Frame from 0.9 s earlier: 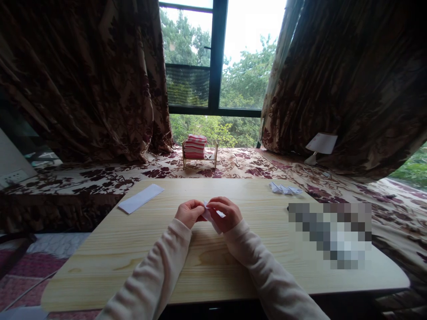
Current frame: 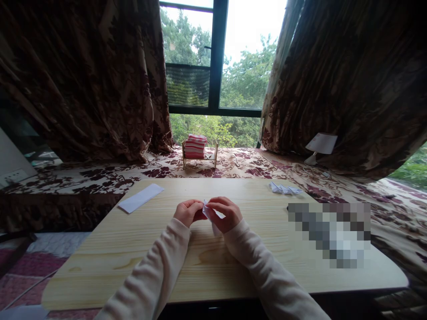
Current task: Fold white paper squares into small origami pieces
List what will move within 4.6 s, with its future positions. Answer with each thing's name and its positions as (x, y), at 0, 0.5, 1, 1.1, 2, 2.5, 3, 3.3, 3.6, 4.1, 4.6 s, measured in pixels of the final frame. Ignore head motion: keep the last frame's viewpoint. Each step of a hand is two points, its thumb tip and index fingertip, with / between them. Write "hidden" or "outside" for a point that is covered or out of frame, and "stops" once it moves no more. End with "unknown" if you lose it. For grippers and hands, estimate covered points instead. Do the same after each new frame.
white folded origami paper: (212, 218) (213, 220) (214, 223) (214, 223) (213, 219) (214, 219) (213, 218) (212, 221) (212, 221) (209, 218) (211, 194)
left hand: (205, 204)/(205, 205) (208, 209)/(206, 207) (212, 212)/(212, 209) (214, 212)/(215, 208) (209, 206)/(208, 210) (208, 207)/(206, 208) (208, 206)/(209, 209) (208, 206)/(207, 212) (207, 206)/(204, 214) (199, 202)/(199, 207) (209, 204)/(206, 209)
right hand: (209, 210)/(204, 208) (216, 202)/(211, 201) (214, 200)/(214, 203) (214, 200)/(214, 203) (216, 198)/(215, 201) (216, 199)/(214, 201) (212, 202)/(212, 204) (210, 204)/(209, 208) (211, 203)/(213, 211) (219, 198)/(220, 204) (212, 200)/(214, 206)

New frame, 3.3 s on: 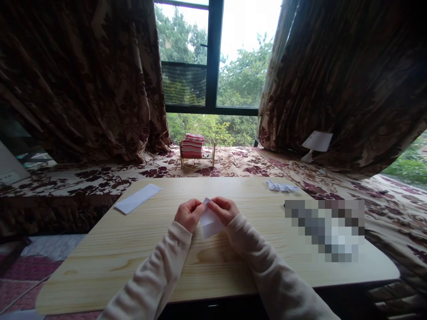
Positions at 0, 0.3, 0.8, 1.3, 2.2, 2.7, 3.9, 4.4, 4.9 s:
white folded origami paper: (210, 220) (209, 220) (207, 217) (209, 193) (216, 216) (219, 237) (213, 240) stops
left hand: (206, 205)/(205, 212) (204, 205)/(202, 213) (196, 201)/(197, 207) (207, 203)/(204, 208) (209, 214)/(207, 220) (208, 236)/(212, 235) (207, 243)/(215, 236) stops
right hand: (208, 203)/(207, 207) (208, 202)/(210, 210) (217, 197)/(218, 203) (210, 199)/(212, 205) (218, 201)/(218, 203) (223, 227)/(219, 223) (218, 239)/(218, 242) (219, 240)/(219, 244) (220, 243)/(219, 245)

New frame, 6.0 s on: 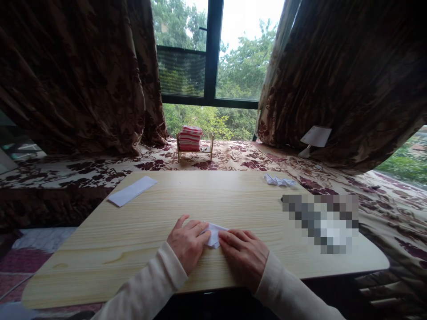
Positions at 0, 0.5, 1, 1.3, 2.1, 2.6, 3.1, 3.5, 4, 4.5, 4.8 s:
white folded origami paper: (214, 236) (211, 235) (217, 236) (219, 241) (224, 246) (225, 248) (228, 249) (229, 248) (224, 246) (219, 246) (216, 246)
left hand: (204, 239)/(213, 235) (207, 237)/(213, 233) (201, 241)/(212, 238) (213, 250)/(215, 245) (216, 251)/(220, 241) (218, 253)/(225, 243) (224, 259)/(227, 242) (226, 258)/(227, 242) (226, 253)/(224, 243) (219, 258)/(222, 249) (213, 257)/(219, 251)
right hand: (224, 248)/(216, 242) (214, 228)/(214, 229) (246, 242)/(237, 235) (227, 249)/(218, 238) (232, 231)/(228, 222) (232, 235)/(228, 228) (234, 238)/(234, 233) (233, 234)/(231, 231) (228, 239)/(227, 241) (222, 241)/(218, 244) (219, 242)/(215, 243)

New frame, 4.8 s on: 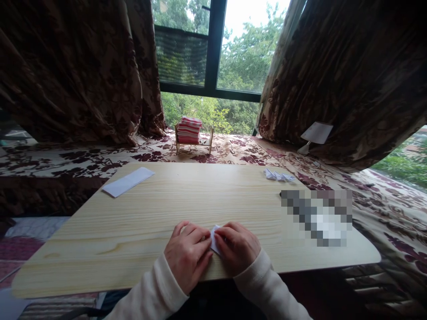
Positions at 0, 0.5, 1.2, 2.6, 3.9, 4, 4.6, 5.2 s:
white folded origami paper: (215, 239) (214, 240) (219, 243) (219, 244) (221, 240) (221, 240) (220, 246) (207, 173)
left hand: (212, 250)/(218, 244) (208, 248)/(218, 243) (207, 248)/(216, 246) (207, 249)/(215, 248) (206, 250)/(218, 243) (207, 250)/(219, 243) (209, 248)/(217, 245) (201, 169)/(204, 172)
right hand: (217, 235)/(213, 236) (219, 238)/(213, 234) (219, 236)/(213, 238) (217, 232)/(214, 238) (227, 229)/(226, 232) (226, 227)/(226, 231) (225, 235)/(221, 232) (214, 172)/(217, 178)

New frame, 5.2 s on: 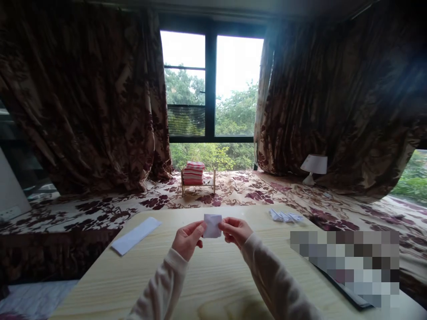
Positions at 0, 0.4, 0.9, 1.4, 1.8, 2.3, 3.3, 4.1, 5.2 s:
white folded origami paper: (212, 226) (210, 238) (206, 239) (207, 242) (209, 245) (208, 244) (209, 242) (211, 249) (212, 255)
left hand: (206, 224)/(209, 224) (210, 235)/(211, 238) (208, 232)/(207, 233) (211, 236)/(210, 237) (214, 239)/(214, 241) (212, 237)/(213, 238) (213, 239)/(211, 231) (210, 238)/(210, 235) (214, 244)/(214, 244)
right hand: (218, 224)/(222, 229) (212, 238)/(219, 243) (215, 233)/(215, 231) (214, 238)/(216, 238) (216, 239)/(217, 240) (215, 237)/(217, 241) (218, 231)/(219, 238) (215, 244)/(210, 238) (219, 246)/(217, 246)

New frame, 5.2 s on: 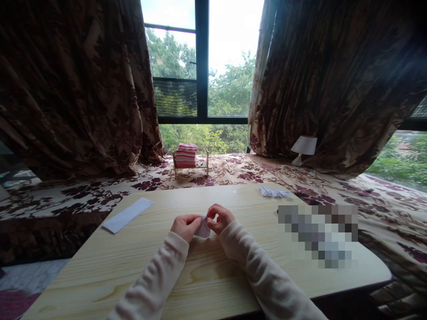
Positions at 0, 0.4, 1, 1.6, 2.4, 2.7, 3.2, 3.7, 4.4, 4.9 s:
white folded origami paper: (203, 228) (204, 227) (201, 224) (201, 212) (201, 222) (203, 221) (203, 222) stops
left hand: (204, 218)/(205, 218) (205, 219)/(207, 218) (201, 215)/(201, 215) (200, 212)/(197, 212) (199, 210)/(199, 211) (199, 210)/(199, 211) (199, 211)/(199, 211) (201, 211)/(201, 212) stops
right hand: (210, 220)/(208, 220) (209, 219)/(207, 219) (203, 216)/(208, 219) (205, 211)/(206, 216) (202, 213)/(203, 223) (207, 205)/(206, 222) (205, 208)/(207, 221) stops

